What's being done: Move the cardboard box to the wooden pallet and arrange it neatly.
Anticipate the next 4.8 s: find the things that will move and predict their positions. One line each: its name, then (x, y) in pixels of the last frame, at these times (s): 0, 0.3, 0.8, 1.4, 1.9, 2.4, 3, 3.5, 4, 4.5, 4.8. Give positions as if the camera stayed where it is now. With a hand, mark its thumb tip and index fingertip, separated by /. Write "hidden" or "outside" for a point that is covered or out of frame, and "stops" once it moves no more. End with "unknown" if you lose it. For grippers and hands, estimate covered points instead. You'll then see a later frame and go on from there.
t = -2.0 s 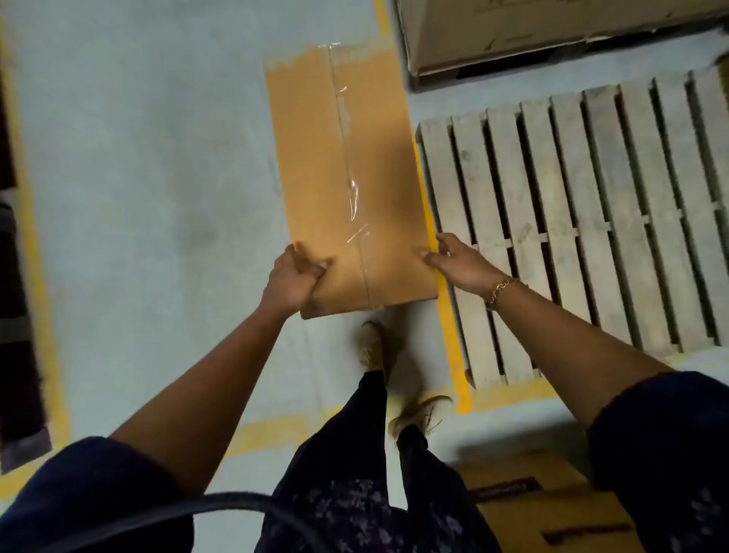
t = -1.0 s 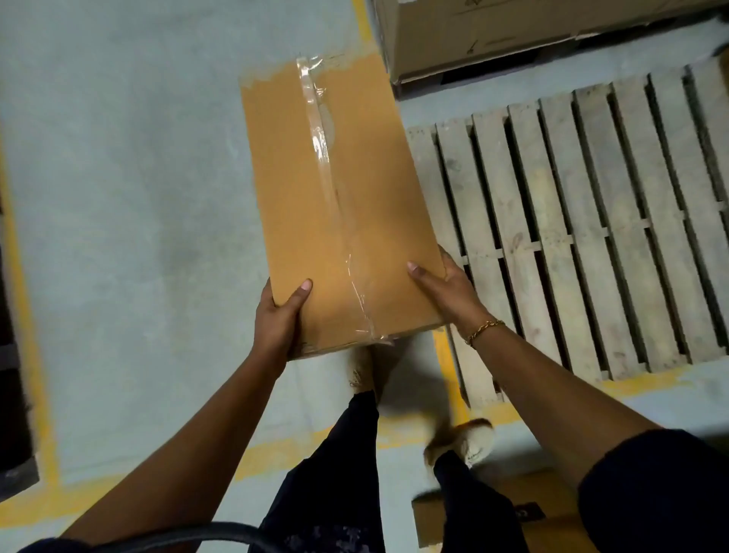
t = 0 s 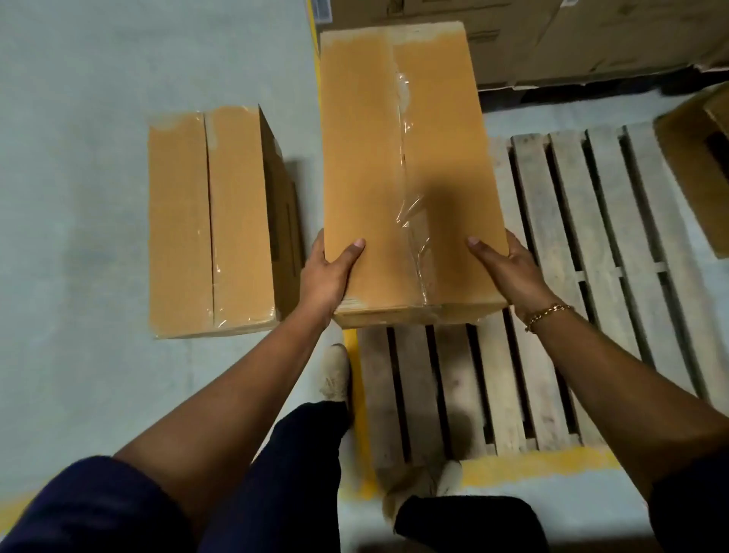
brown taped cardboard box: (410, 171) (395, 186) (390, 203) (394, 218) (396, 217) (395, 212) stops
left hand: (362, 239)/(341, 228) (357, 234)/(339, 226) (356, 234)/(343, 227) (364, 251)/(350, 243) (343, 272)/(345, 273) (354, 280)/(367, 282) stops
right hand: (470, 238)/(479, 227) (440, 229)/(447, 220) (430, 231)/(435, 223) (430, 244)/(435, 237) (458, 247)/(436, 259) (438, 268)/(434, 270) (445, 267)/(433, 272) (443, 264)/(432, 273) (447, 267)/(433, 275) (445, 266)/(431, 269) (444, 266)/(432, 269)

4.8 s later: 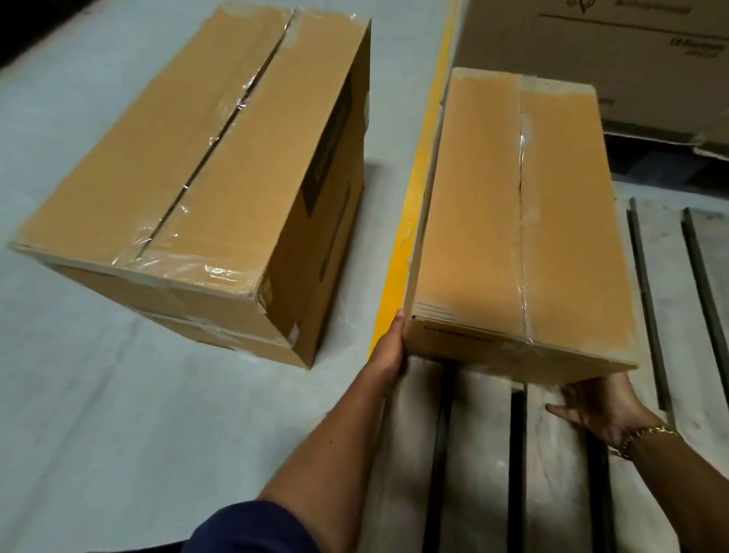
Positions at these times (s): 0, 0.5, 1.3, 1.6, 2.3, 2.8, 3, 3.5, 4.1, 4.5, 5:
brown taped cardboard box: (524, 217) (523, 220) (522, 218) (513, 216) (517, 213) (514, 211) (516, 210) (527, 219) (591, 245) stops
brown taped cardboard box: (214, 160) (214, 160) (214, 160) (214, 160) (214, 160) (214, 160) (214, 160) (214, 160) (214, 160) (219, 146) (219, 98)
left hand: (404, 311)/(421, 327) (404, 313)/(421, 329) (408, 307)/(421, 329) (401, 312)/(411, 327) (401, 306)/(413, 324) (408, 315)/(417, 325) (406, 319)/(421, 329) (406, 301)/(409, 317) (205, 193)/(229, 200) (93, 186)/(72, 187) outside/(3, 162)
right hand: (588, 342)/(552, 344) (589, 340)/(555, 343) (592, 344)/(561, 342) (584, 346)/(551, 349) (594, 345)/(556, 347) (593, 339)/(556, 342) (593, 339)/(553, 342) (653, 317)/(601, 331) (307, 203)/(341, 181) (220, 230)/(310, 220) (263, 190)/(327, 155)

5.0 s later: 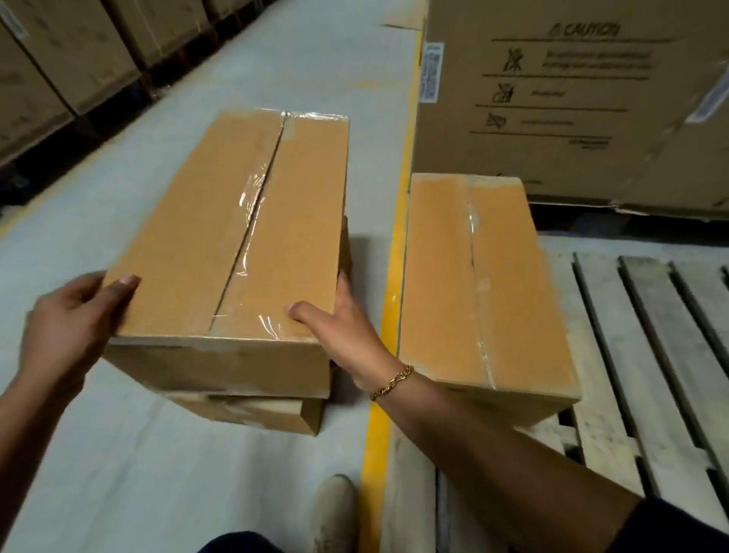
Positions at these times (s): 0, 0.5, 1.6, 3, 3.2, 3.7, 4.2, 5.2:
brown taped cardboard box: (245, 234) (607, 118) outside (699, 353) (682, 341) (662, 318) (650, 314) (647, 317)
left hand: (88, 288)/(95, 293) (477, 156)/(488, 156) (694, 457)/(616, 399) (652, 456)/(607, 372) (641, 438)/(603, 358) (604, 397)/(582, 339) (612, 397)/(589, 348) (603, 409)/(587, 354)
right hand: (283, 301)/(322, 265) (726, 199)/(712, 163) outside outside outside outside outside outside

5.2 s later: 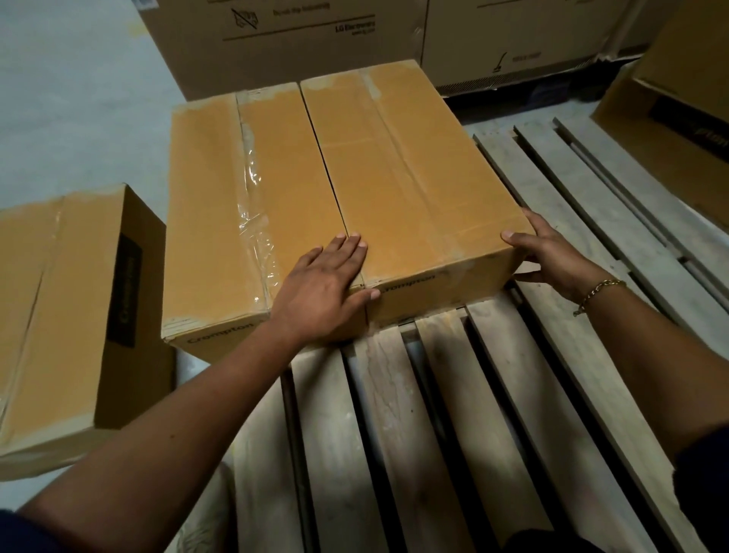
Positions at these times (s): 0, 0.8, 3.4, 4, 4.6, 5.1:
brown taped cardboard box: (412, 185) (441, 201) stops
brown taped cardboard box: (63, 319) (63, 319) outside outside (667, 226) (656, 229)
left hand: (375, 287)/(362, 240) (349, 296)/(343, 229) (68, 34)/outside (727, 204)/(630, 154) (620, 311)/(572, 270) (605, 321)/(578, 264)
right hand: (504, 232)/(512, 206) (475, 209)/(508, 171) outside outside outside outside

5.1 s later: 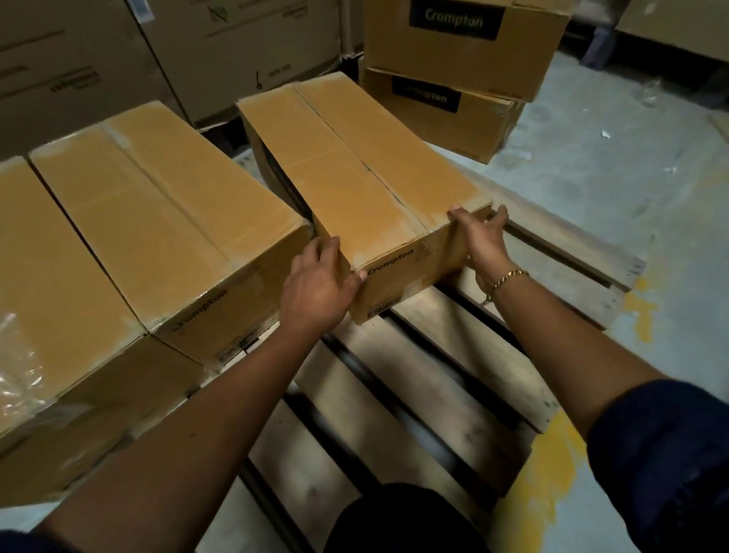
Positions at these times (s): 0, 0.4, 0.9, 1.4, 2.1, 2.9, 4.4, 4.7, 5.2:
brown taped cardboard box: (364, 182) (361, 186) (341, 177) (323, 154) (348, 122) (346, 134) (346, 141) (342, 144) (326, 140)
left hand: (363, 267)/(333, 231) (353, 296)/(321, 249) (364, 245)/(323, 232) (370, 248)/(325, 244) (369, 224)/(337, 241) (369, 231)/(337, 259) (354, 198)/(342, 226) (355, 188)/(338, 240) (343, 204)/(295, 198)
right hand: (449, 203)/(500, 203) (441, 297)/(463, 275) (431, 201)/(462, 185) (424, 198)/(470, 182) (425, 187)/(457, 188) (430, 186)/(448, 196) (422, 159)/(410, 139) (414, 154)/(401, 137) (412, 153)/(386, 119)

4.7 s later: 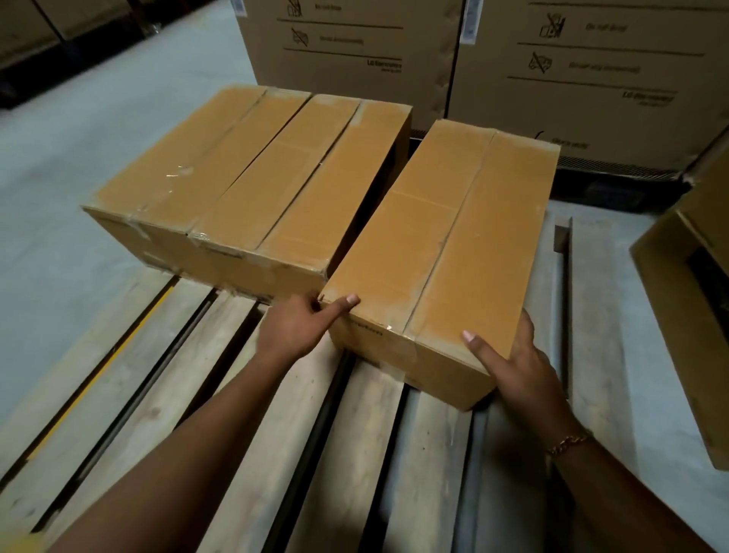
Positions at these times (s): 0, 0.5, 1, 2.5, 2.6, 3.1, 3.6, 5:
brown taped cardboard box: (447, 251) (443, 234) (438, 218) (413, 221) stops
brown Crompton cardboard box: (709, 211) (709, 211) (709, 211) (709, 211) (709, 211) (709, 211) (709, 211) outside
left hand: (356, 292)/(325, 312) (344, 292)/(337, 251) (347, 281)/(338, 245) (313, 287)/(308, 264) unknown
right hand: (466, 331)/(517, 305) (451, 326)/(519, 274) (449, 304)/(513, 250) (522, 306)/(543, 247) (595, 294)/(603, 237) outside outside outside

